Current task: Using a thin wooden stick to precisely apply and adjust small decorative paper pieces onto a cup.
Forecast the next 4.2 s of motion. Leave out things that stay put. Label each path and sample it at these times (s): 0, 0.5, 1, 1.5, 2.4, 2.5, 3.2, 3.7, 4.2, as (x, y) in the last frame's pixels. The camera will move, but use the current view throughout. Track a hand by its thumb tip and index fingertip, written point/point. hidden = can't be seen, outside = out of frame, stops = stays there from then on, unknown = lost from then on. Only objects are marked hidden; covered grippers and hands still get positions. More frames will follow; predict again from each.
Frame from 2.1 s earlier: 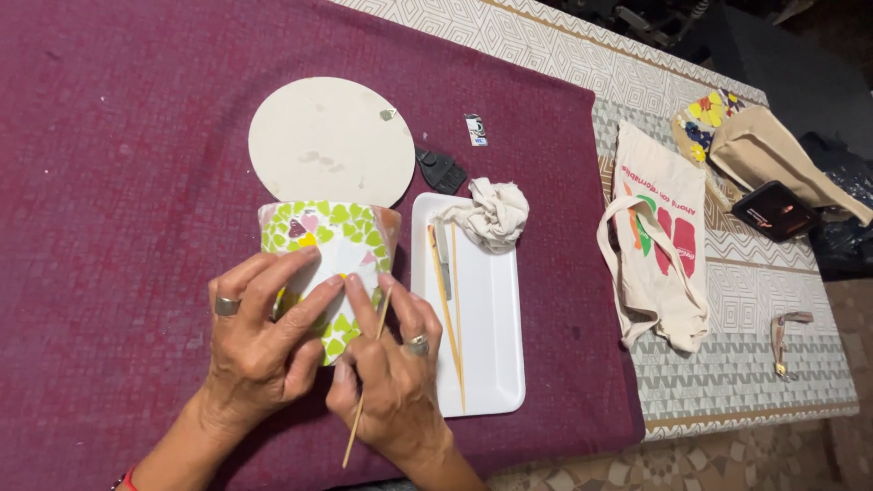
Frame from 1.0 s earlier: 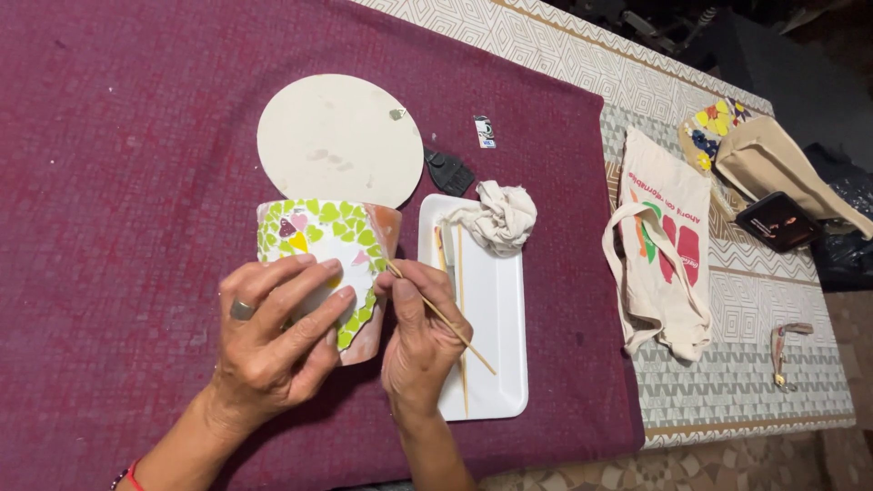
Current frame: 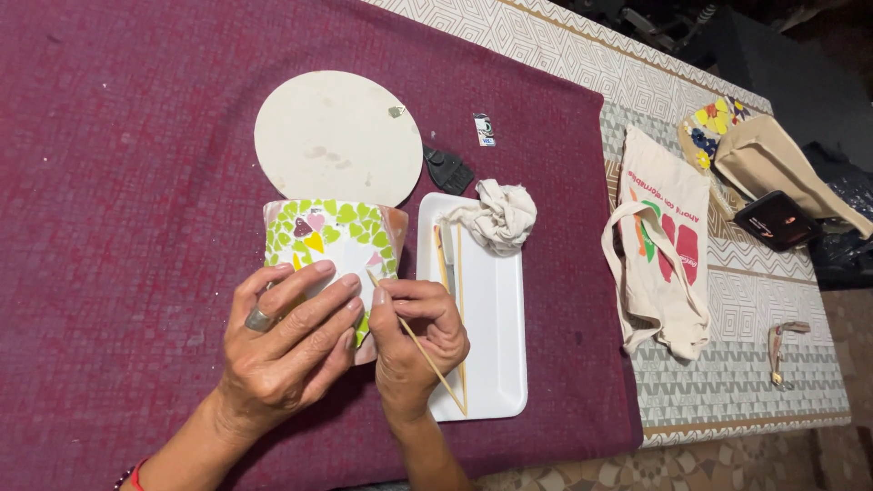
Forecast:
terracotta pot with green mosaic pieces: (336, 274) (334, 274) (332, 274) (330, 275) (323, 279) stops
thin wooden stick: (416, 341) (416, 342) (418, 366) (379, 382) (443, 293) (442, 291) (431, 281) (431, 273) (430, 270)
left hand: (350, 327)/(360, 306) (347, 326)/(355, 306) (344, 327)/(353, 306) (343, 330)/(352, 306) (309, 327)/(338, 298) stops
right hand: (381, 292)/(394, 312) (382, 292)/(395, 312) (402, 334)/(390, 292) (346, 379)/(357, 325) (393, 272)/(399, 263) (394, 272)/(403, 269) (385, 265)/(396, 270) (390, 261)/(404, 265) (392, 257)/(403, 259)

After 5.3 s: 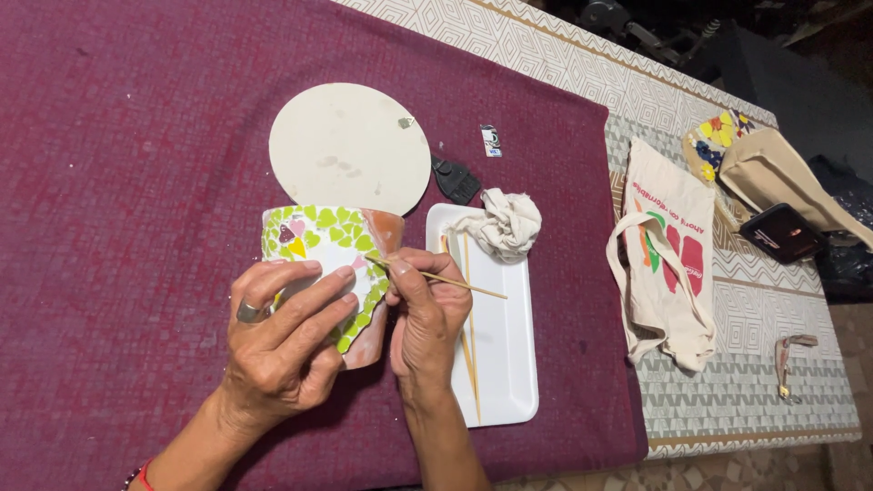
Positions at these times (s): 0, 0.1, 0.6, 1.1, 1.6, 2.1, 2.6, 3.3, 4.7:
thin wooden stick: (436, 277) (436, 275) (438, 277) (434, 277) (430, 291) (408, 314) stops
right hand: (397, 265)/(407, 270) (398, 264)/(408, 265) (397, 264)/(410, 270) (394, 263)/(403, 264) (386, 266)/(396, 273) (367, 277)/(381, 289) (363, 275)/(371, 291) (369, 279)/(374, 289) (375, 270)/(381, 284)

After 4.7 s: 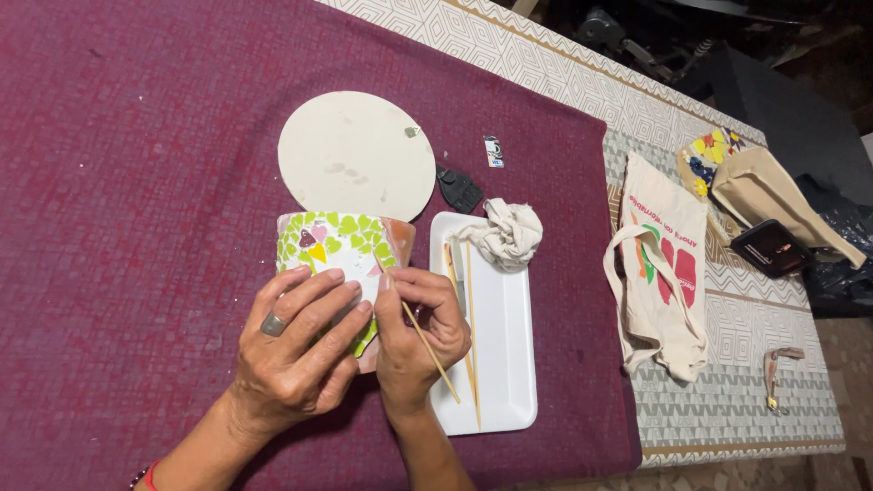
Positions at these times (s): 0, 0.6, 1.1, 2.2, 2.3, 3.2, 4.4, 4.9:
right hand: (387, 279)/(393, 293) (383, 281)/(389, 290) (388, 274)/(395, 286) (394, 269)/(399, 280) (402, 271)/(404, 279) (395, 271)/(401, 279) (394, 279)/(402, 291) (397, 289)/(408, 302)

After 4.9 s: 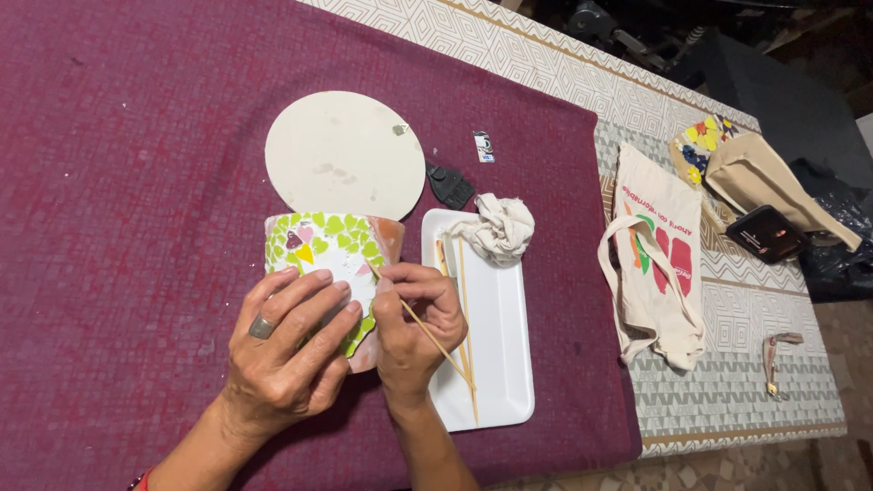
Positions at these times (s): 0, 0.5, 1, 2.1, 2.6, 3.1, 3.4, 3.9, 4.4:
thin wooden stick: (419, 323) (419, 324) (421, 324) (425, 323) (428, 321) (431, 322) (432, 323) (437, 335) (435, 330)
right hand: (384, 287)/(396, 300) (383, 283)/(393, 297) (384, 285)/(395, 299) (386, 283)/(399, 297) (389, 286)/(402, 299) (393, 289)/(405, 301) (396, 291)/(407, 305) (397, 305)/(412, 319) (392, 301)/(409, 314)

